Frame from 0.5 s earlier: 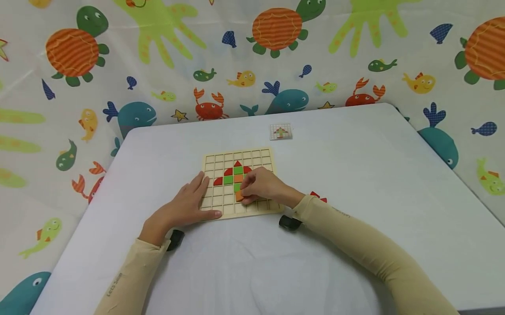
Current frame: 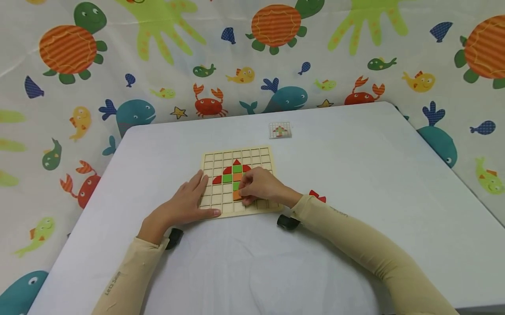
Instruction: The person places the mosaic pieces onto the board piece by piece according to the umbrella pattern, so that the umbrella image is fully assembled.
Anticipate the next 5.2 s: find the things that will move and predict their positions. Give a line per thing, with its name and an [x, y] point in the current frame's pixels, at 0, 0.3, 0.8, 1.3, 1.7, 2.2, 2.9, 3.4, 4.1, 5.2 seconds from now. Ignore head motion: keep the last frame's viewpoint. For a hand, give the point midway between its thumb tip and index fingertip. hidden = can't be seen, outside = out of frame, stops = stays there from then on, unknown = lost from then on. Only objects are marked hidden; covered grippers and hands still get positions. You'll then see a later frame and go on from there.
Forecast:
red quarter-circle mosaic tile: [314, 193] [314, 193] [314, 193] [314, 193] [309, 197] [304, 195] [293, 178] [279, 181] [249, 191] [235, 209]
right hand: [234, 194] [236, 195] [255, 192] [304, 192] [306, 201] [303, 197] [289, 179] [274, 178] [245, 191] [231, 209]

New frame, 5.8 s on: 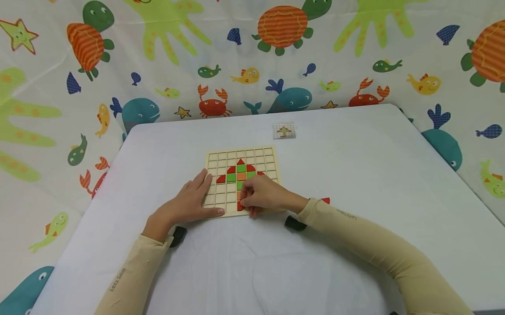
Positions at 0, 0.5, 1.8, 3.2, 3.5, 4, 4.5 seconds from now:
red quarter-circle mosaic tile: [326, 201] hidden [319, 196] [307, 186] [308, 185] [298, 183] [270, 184]
right hand: [238, 205] [256, 197] [313, 194] [302, 188] [304, 187] [292, 182] [263, 182]

